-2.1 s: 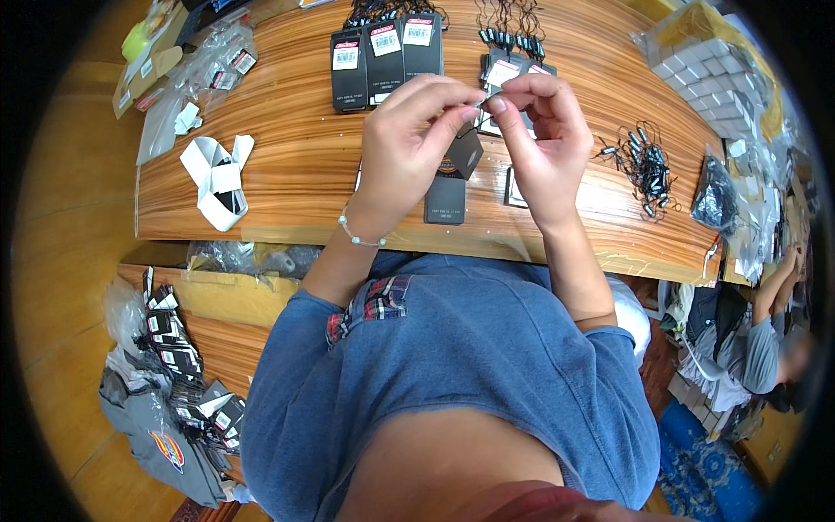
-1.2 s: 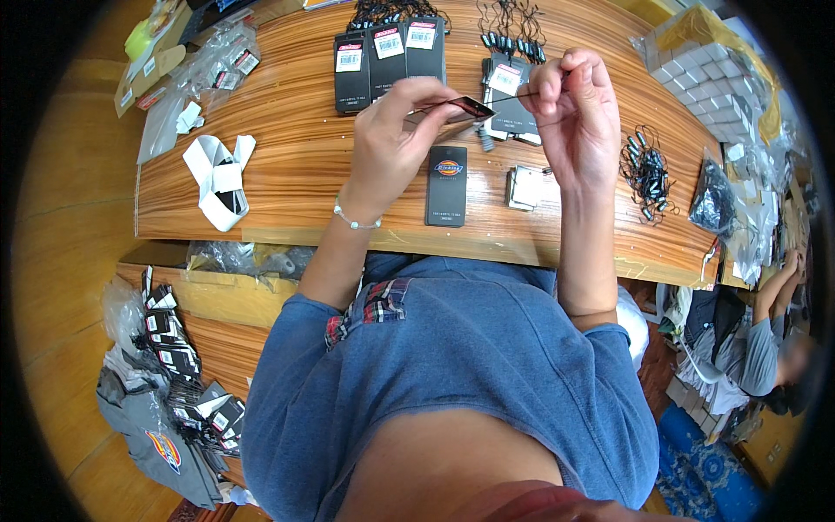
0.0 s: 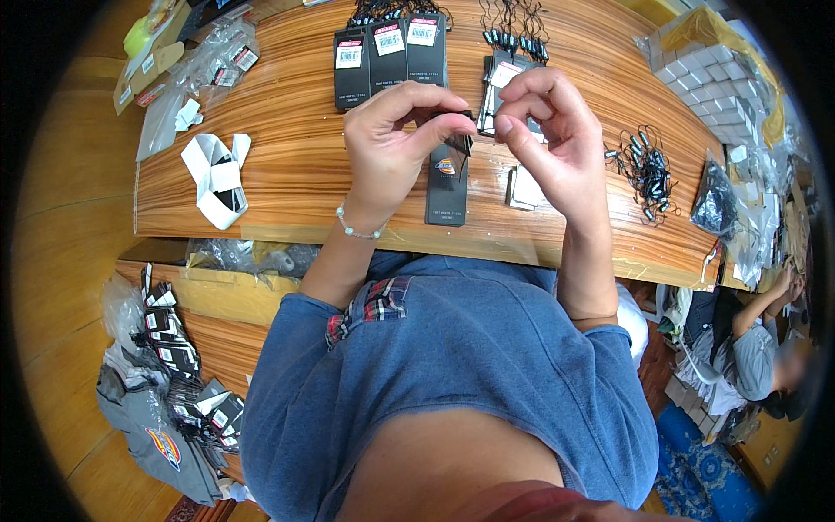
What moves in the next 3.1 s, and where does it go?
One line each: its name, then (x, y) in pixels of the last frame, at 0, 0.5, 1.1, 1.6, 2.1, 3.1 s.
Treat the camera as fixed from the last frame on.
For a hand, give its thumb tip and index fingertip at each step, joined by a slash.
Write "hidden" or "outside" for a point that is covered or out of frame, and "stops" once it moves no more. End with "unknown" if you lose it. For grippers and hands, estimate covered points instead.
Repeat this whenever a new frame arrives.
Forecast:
black hang tag bundle with cord: (459, 140) (483, 144) (455, 158) (531, 151) (539, 158) (547, 99)
left hand: (467, 118)/(464, 104) (472, 118)/(471, 100) (480, 122)/(484, 110) (524, 137)/(514, 97) (542, 140)/(540, 99) (545, 88)/(547, 62)
right hand: (503, 121)/(505, 94) (501, 127)/(505, 102) (490, 128)/(489, 112) (583, 78)/(563, 73) (584, 82)/(578, 57) outside

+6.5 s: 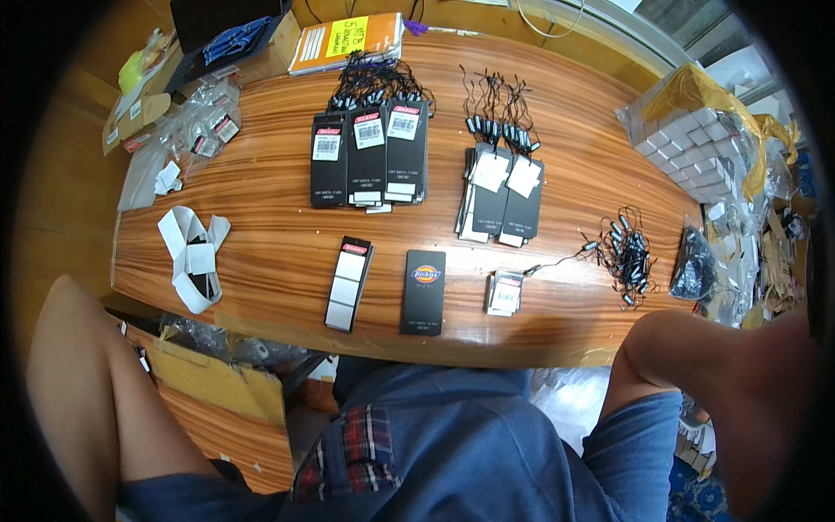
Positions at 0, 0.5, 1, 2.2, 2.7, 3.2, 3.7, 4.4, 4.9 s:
black Dickies logo card: (423, 292) (423, 292) (423, 292) (421, 286) (433, 315) (465, 306) (539, 333) (524, 345) (508, 252)
small barcode tag: (506, 292) (506, 292) (506, 292) (518, 284) (468, 304) (464, 283) (548, 319) (538, 335) (509, 245)
black cord with plastic seal: (553, 262) (553, 262) (553, 262) (553, 262) (553, 262) (539, 274) (599, 258) (596, 275) (543, 250)

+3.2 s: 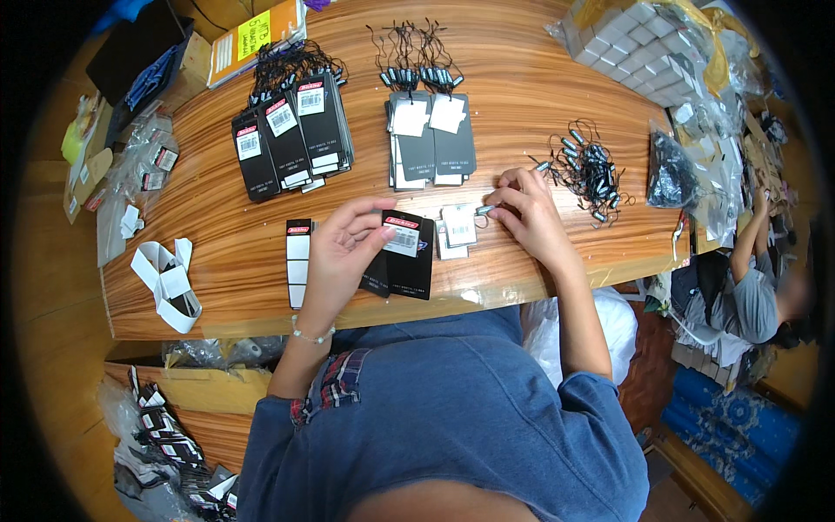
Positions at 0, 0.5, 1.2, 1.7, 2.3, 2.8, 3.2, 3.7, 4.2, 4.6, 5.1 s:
black Dickies logo card: (408, 258) (491, 270) (484, 286) (428, 195) (430, 189) (431, 187) (373, 150) (427, 260) (410, 213) (378, 254) (382, 243)
small barcode tag: (402, 236) (495, 254) (494, 272) (423, 188) (426, 190) (428, 189) (419, 209) (402, 247) hidden hidden hidden
black cord with plastic seal: (491, 207) (543, 177) (544, 196) (457, 186) (450, 266) (453, 266) (445, 252) (442, 209) (438, 206) (358, 232) (380, 229)
narrow tag with white labels: (299, 258) (299, 258) (299, 258) (299, 258) (299, 258) (299, 258) (299, 258) (299, 258) (297, 268) (343, 226) (389, 188)
left hand: (390, 232)/(387, 197) (496, 242)/(506, 226) (493, 263)/(504, 253) (419, 186)/(413, 151) (427, 187)/(425, 163) (433, 200)/(440, 177) (422, 210)/(445, 198) (398, 236)/(391, 187) (294, 253)/(283, 212) (347, 210)/(326, 183) (389, 213)/(388, 185)
right hand: (499, 206)/(501, 199) (546, 189)/(548, 165) (608, 138)/(611, 129) (469, 189)/(476, 176) (457, 187)/(464, 170) (456, 184)/(467, 166) (463, 175)/(448, 167) (536, 155)/(520, 149) (492, 177)/(501, 149) (394, 208)/(402, 200) (416, 185)/(420, 181)

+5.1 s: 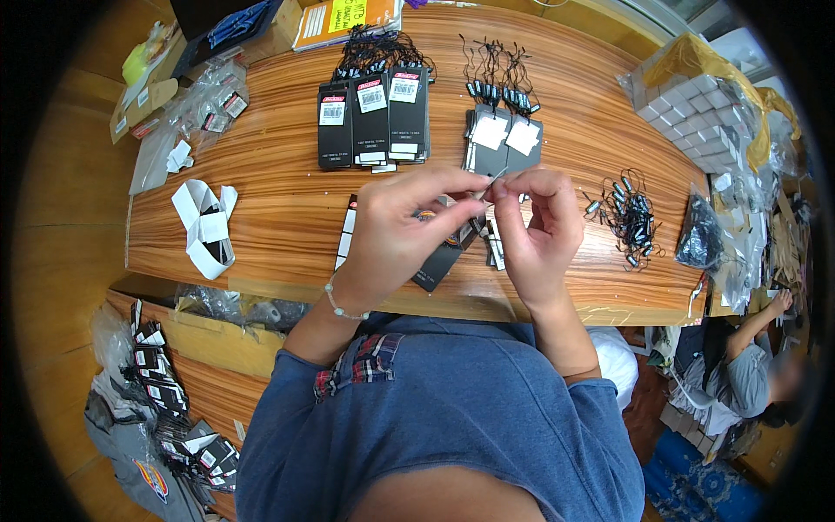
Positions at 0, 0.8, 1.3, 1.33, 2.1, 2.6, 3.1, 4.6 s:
black Dickies logo card: (470, 231) (460, 190) (490, 230) (490, 230) (490, 214) (489, 235) (448, 258) (525, 157)
small barcode tag: hidden hidden (485, 213) (485, 213) hidden hidden hidden (525, 138)
black cord with plastic seal: (487, 215) (508, 183) (521, 165) (521, 165) (488, 187) (476, 194) (485, 211) (523, 87)
narrow tag with white labels: (488, 185) (471, 195) (484, 201) (484, 201) (485, 223) (486, 239) (451, 242) hidden
left hand: (474, 208)/(481, 183) (437, 198)/(441, 192) (478, 215)/(472, 194) (476, 209)/(471, 190) (462, 188)/(467, 170) (465, 192)/(471, 178) (474, 212)/(478, 194) (493, 140)/(481, 92)
right hand: (501, 190)/(509, 187) (596, 164)/(587, 154) (586, 158)/(573, 148) (588, 159)/(576, 149) (508, 195)/(517, 167) (494, 201)/(507, 174) (486, 215)/(481, 197) (512, 15)/(502, 21)

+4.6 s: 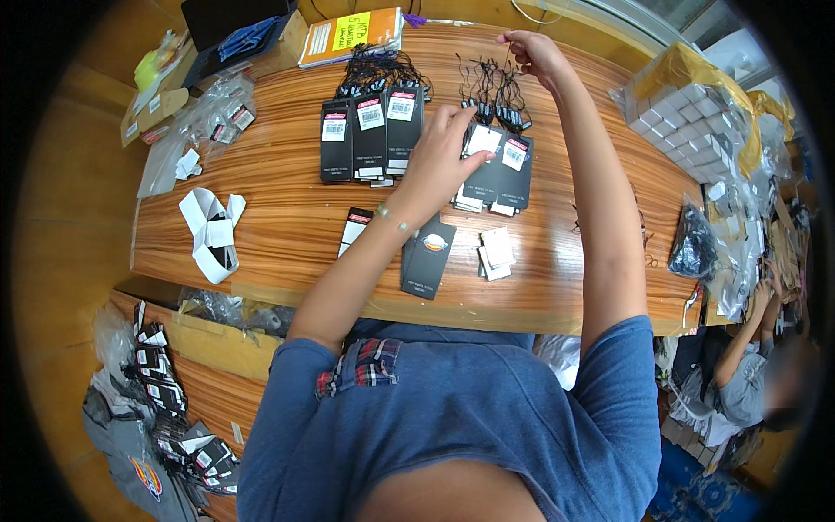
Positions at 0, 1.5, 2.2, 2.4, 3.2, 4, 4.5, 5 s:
black Dickies logo card: (428, 260) (424, 252) (456, 254) (454, 258) (463, 258) (481, 274) (522, 282) (534, 302)
small barcode tag: (497, 247) (495, 250) (498, 246) (487, 247) (480, 242) (499, 260) (540, 274) (551, 300)
black cord with plastic seal: hidden (584, 220) (584, 220) (584, 220) (587, 218) (589, 208) (601, 230) (584, 243)
left hand: (485, 156)/(475, 111) (418, 245)/(413, 209) (455, 239)/(450, 229) (457, 242)/(452, 234) (455, 243)/(462, 211) (476, 257)/(483, 240) (519, 270)/(531, 260) (537, 292)/(544, 286)
right hand: (507, 34)/(497, 40) (502, 249)/(505, 239) (495, 246)/(501, 231) (485, 248)/(490, 232) (594, 222)/(597, 217) (597, 207)/(603, 208) (628, 220)/(631, 196) (631, 206)/(632, 195)

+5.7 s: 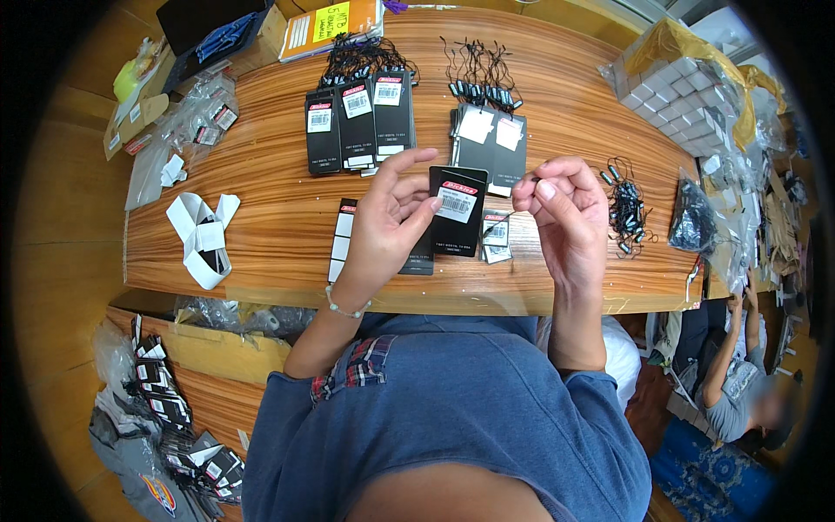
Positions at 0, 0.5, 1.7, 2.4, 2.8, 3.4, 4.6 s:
black Dickies logo card: (458, 213) (461, 209) (460, 205) (453, 196) (468, 172) (460, 171) (469, 184)
small barcode tag: (455, 201) (458, 197) (457, 194) (453, 185) (463, 179) hidden (469, 186)
black cord with plastic seal: (513, 214) (514, 211) (505, 207) (482, 210) (470, 211) (466, 212) (455, 227)
left hand: (440, 201)/(439, 159) (442, 197)/(456, 174) (442, 192)/(452, 165) (444, 187)/(443, 160) (457, 191)/(457, 170) (452, 199)/(464, 182) (449, 199)/(458, 180)
right hand: (543, 186)/(540, 169) (536, 189)/(537, 169) (522, 187)/(517, 170) (480, 183)/(484, 178) (481, 181)/(490, 184) (482, 182)/(502, 178) (478, 190)/(490, 174)

